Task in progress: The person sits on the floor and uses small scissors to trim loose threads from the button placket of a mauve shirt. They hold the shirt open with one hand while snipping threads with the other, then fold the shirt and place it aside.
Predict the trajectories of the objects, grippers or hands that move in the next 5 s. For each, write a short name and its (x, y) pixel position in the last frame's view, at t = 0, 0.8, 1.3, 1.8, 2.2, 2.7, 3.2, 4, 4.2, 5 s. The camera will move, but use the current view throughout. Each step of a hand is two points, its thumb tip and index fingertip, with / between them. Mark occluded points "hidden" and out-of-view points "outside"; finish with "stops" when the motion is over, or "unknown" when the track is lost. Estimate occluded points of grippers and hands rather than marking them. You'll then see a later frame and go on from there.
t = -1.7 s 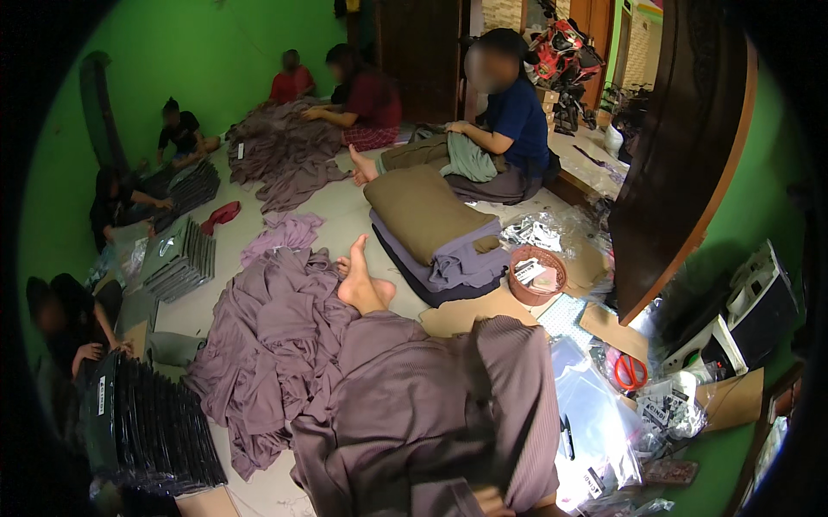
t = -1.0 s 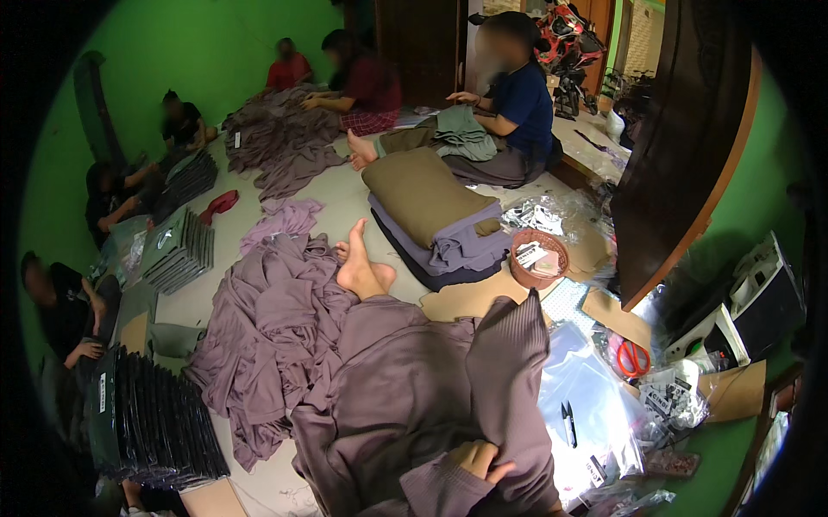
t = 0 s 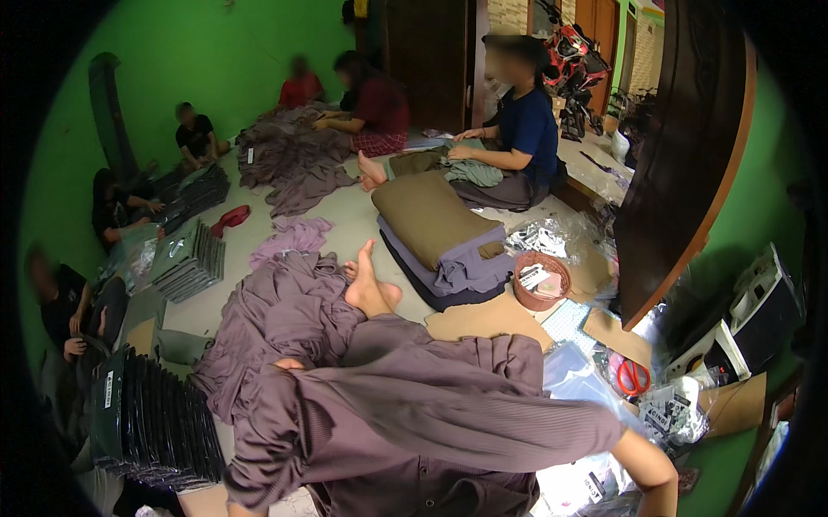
mauve ribbed button shirt: (414, 416) (404, 430) (401, 432) (423, 411) (409, 334) (413, 443) (408, 429) (434, 428) (432, 423) (441, 423)
left hand: (290, 433)/(299, 422) (303, 475)/(312, 471) (247, 429)/(243, 421) (318, 350)/(323, 326) (204, 189)/(199, 174) outside (381, 507)/(380, 504) (320, 391)/(327, 391) (325, 377)/(324, 387) (414, 449)/(411, 440)
right hand: (565, 361)/(553, 343) (559, 339)/(545, 325) (553, 353)/(552, 339) (642, 324)/(626, 268) (650, 127)/(622, 116) outside (357, 448)/(361, 432) outside outside (488, 488)/(492, 475)

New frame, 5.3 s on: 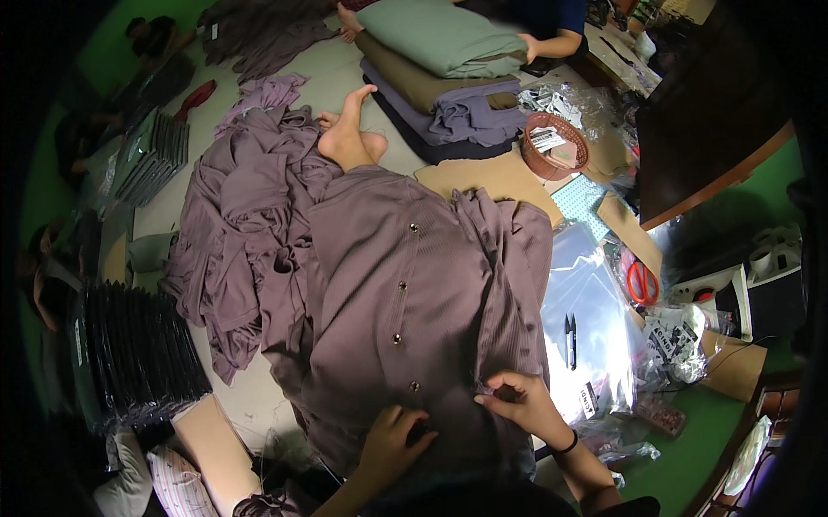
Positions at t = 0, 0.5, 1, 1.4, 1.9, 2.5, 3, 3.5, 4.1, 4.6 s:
mauve ribbed button shirt: (420, 317) (415, 323) (418, 308) (424, 304) (424, 298) (424, 300) (423, 301) (422, 300) (422, 298) (409, 301)
left hand: (432, 433)/(421, 418) (424, 424)/(420, 409) (426, 416)/(425, 413) (427, 418)/(426, 417) (431, 415)/(427, 416) (436, 412)/(433, 404) (434, 411)/(430, 403) (438, 412)/(430, 403) (438, 418)/(436, 411) (442, 417)/(436, 407)
right hand: (479, 403)/(485, 391) (444, 410)/(446, 397) (440, 418)/(439, 405) (437, 418)/(438, 408) (436, 417)/(441, 405) (437, 415)/(443, 404) (440, 410)/(442, 401) (447, 405)/(443, 400) (454, 415)/(441, 403) (458, 417)/(442, 404)

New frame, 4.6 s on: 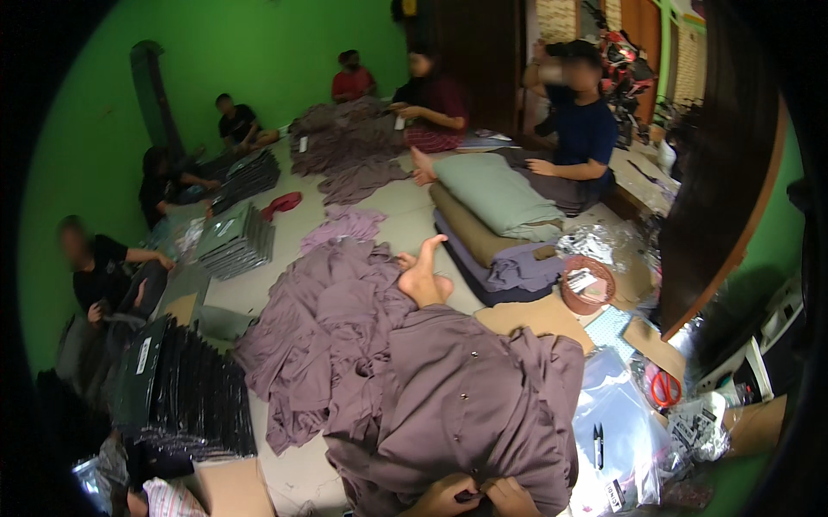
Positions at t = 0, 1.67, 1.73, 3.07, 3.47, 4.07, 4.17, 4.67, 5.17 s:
mauve ribbed button shirt: (466, 407) (463, 407) (463, 407) (455, 422) (455, 420) (456, 419) (457, 418) (469, 411) (473, 416)
left hand: (482, 499)/(477, 490) (481, 497)/(478, 486) (480, 498)/(478, 486) (485, 490)/(482, 479) (484, 490)/(481, 479) (485, 497)/(484, 492) (483, 498)/(485, 491) outside/(474, 511) outside

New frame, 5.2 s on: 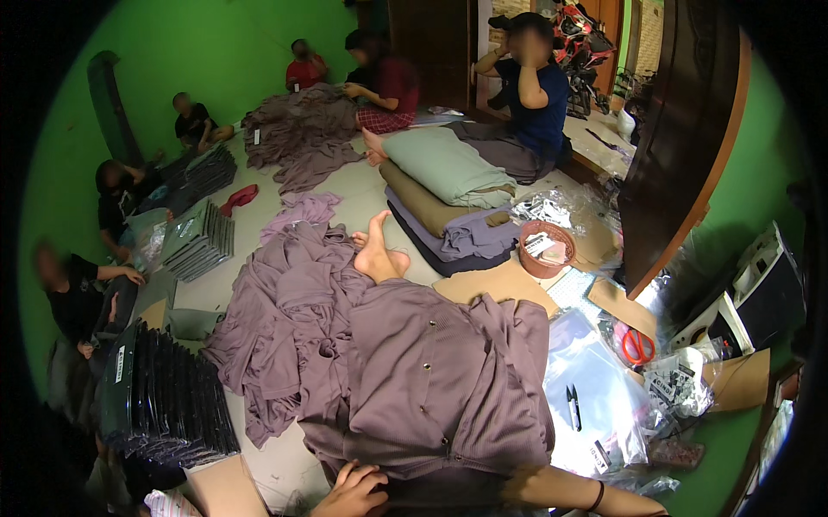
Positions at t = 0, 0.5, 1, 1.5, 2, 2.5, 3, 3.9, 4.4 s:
left hand: (388, 506)/(384, 498) (417, 507)/(418, 500) (442, 466)/(444, 443) (452, 447)/(454, 436) (455, 445)/(453, 439) (450, 440)/(451, 436) (448, 434)/(450, 431) (439, 407)/(433, 402) (452, 411)/(446, 407)
right hand: (513, 504)/(505, 495) (465, 481)/(460, 466) (459, 450)/(472, 419) (472, 436)/(481, 430) (464, 440)/(473, 436) (462, 441)/(461, 438) (451, 443)/(461, 439) (460, 402)/(485, 392) (478, 399)/(477, 393)

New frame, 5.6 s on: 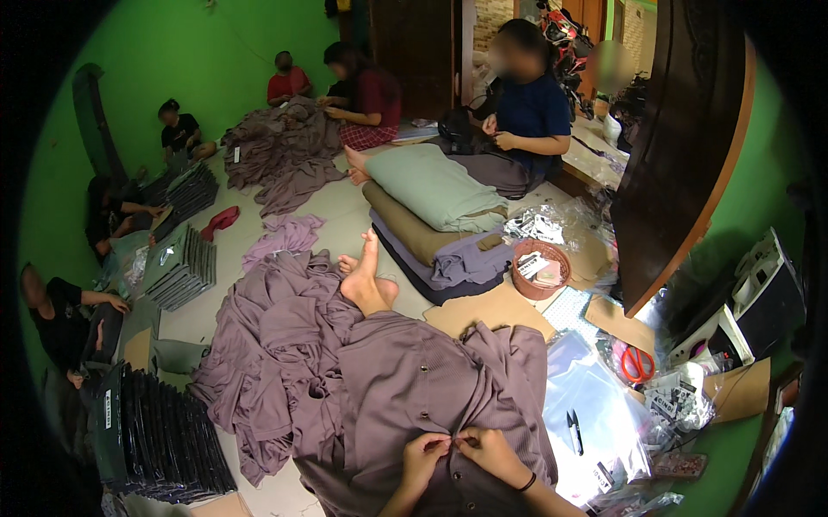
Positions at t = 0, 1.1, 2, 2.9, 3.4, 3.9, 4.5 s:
left hand: (447, 442)/(448, 437) (441, 440)/(442, 439) (454, 449)/(448, 446) (422, 425)/(420, 421) (437, 405)/(436, 401) stops
right hand: (459, 445)/(459, 438) (448, 450)/(458, 441) (458, 424)/(470, 408) (480, 415)/(486, 409) (447, 403)/(456, 400) (449, 405)/(448, 399) (440, 411)/(444, 407)

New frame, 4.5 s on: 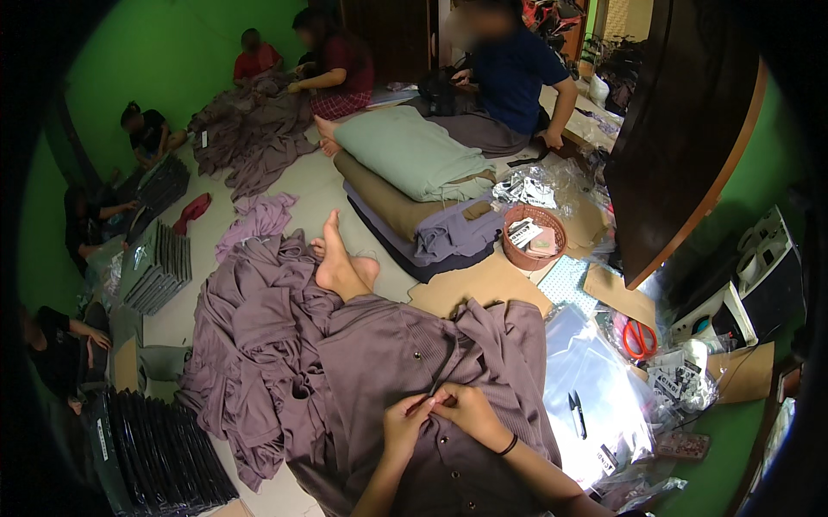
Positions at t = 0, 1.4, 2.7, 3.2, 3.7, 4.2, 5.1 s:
left hand: (427, 399)/(428, 395) (431, 412)/(431, 413) (434, 391)/(427, 389) (433, 391)/(427, 388) (430, 390)/(429, 387) (430, 391)/(429, 384) (424, 391)/(422, 389)
right hand: (433, 405)/(437, 399) (440, 419)/(445, 415) (452, 385)/(457, 374) (457, 400)/(471, 390) (440, 395)/(445, 387) (437, 395)/(444, 391) (442, 393)/(441, 392)

